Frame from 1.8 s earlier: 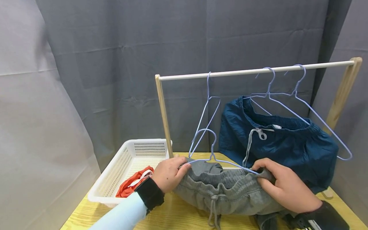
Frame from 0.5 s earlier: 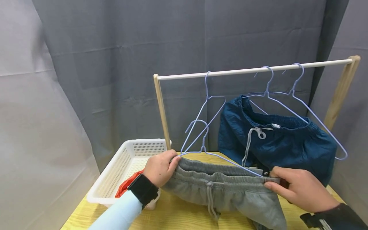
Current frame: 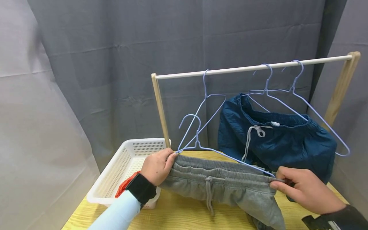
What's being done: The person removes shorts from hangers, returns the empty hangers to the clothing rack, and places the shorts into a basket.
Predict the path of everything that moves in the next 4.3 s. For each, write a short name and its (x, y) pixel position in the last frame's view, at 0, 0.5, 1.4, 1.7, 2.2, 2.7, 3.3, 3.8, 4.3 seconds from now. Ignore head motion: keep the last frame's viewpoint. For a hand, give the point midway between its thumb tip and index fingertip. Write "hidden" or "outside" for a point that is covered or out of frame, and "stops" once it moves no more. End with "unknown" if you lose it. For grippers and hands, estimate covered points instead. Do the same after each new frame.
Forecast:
gray drawstring shorts: (225, 188) (227, 186) (224, 195) (222, 197) (220, 195) (221, 196) (219, 196) (217, 195) (214, 194)
light purple wire hanger: (198, 150) (194, 143) (201, 154) (203, 155) (203, 153) (206, 156) (207, 160) (215, 158) (221, 155)
left hand: (181, 155) (178, 154) (184, 158) (185, 159) (184, 158) (185, 159) (185, 162) (181, 159) (174, 154)
right hand: (278, 184) (274, 181) (259, 184) (255, 179) (263, 166) (262, 169) (264, 177) (272, 174) (279, 173)

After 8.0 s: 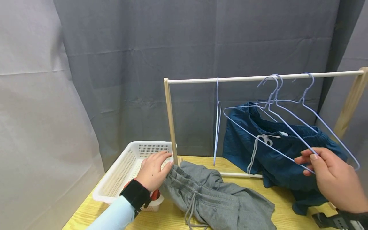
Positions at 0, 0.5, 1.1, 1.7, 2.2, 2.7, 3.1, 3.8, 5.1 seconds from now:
light purple wire hanger: (268, 117) (265, 107) (255, 113) stops
left hand: (178, 157) (177, 159) (176, 159) (175, 160) (169, 164) (155, 173) (142, 176) (133, 176) (133, 176)
right hand: (307, 152) (302, 138) (283, 152) (278, 163) (276, 169) (269, 177) (265, 183) (262, 189) (220, 190)

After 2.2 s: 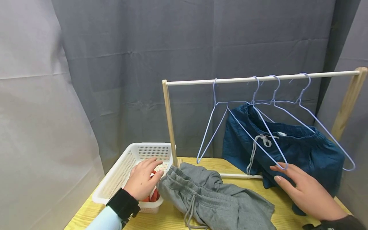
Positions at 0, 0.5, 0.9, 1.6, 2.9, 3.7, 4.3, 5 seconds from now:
gray drawstring shorts: (214, 201) (214, 201) (214, 201) (214, 201) (214, 201) (214, 201) (195, 195) (198, 193)
left hand: (169, 166) (155, 174) (141, 178) (132, 178) stops
right hand: (275, 170) (268, 177) (264, 183) (261, 190) (219, 191) (205, 185) (202, 193) (201, 194)

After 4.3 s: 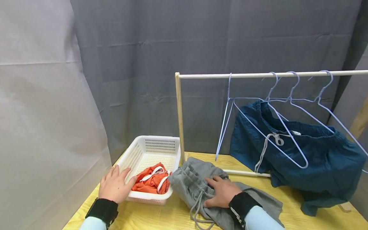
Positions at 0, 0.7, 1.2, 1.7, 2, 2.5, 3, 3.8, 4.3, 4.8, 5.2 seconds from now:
gray drawstring shorts: (204, 190) (206, 189) (205, 189) (205, 188) (204, 189) (203, 189) (202, 192) (199, 187) (194, 186) (177, 179) (165, 165)
right hand: (209, 189) (208, 189) (208, 189) (207, 188) (207, 189) (208, 191) (209, 192) (212, 175) (206, 168) (193, 156) (184, 144)

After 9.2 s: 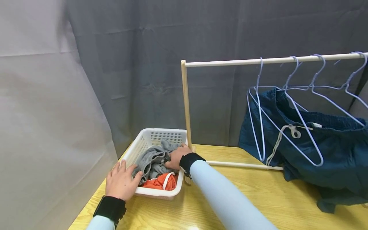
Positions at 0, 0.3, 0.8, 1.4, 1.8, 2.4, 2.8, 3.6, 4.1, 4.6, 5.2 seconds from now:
left hand: (145, 167) (145, 168) (144, 167) (145, 168) (145, 167) (145, 168) (145, 168) (146, 167) (150, 164) (172, 149) (191, 125)
right hand: (176, 161) (176, 162) (171, 152) (173, 151) (187, 158) (222, 167) (238, 173) (267, 185) (269, 188) (272, 187) (273, 187)

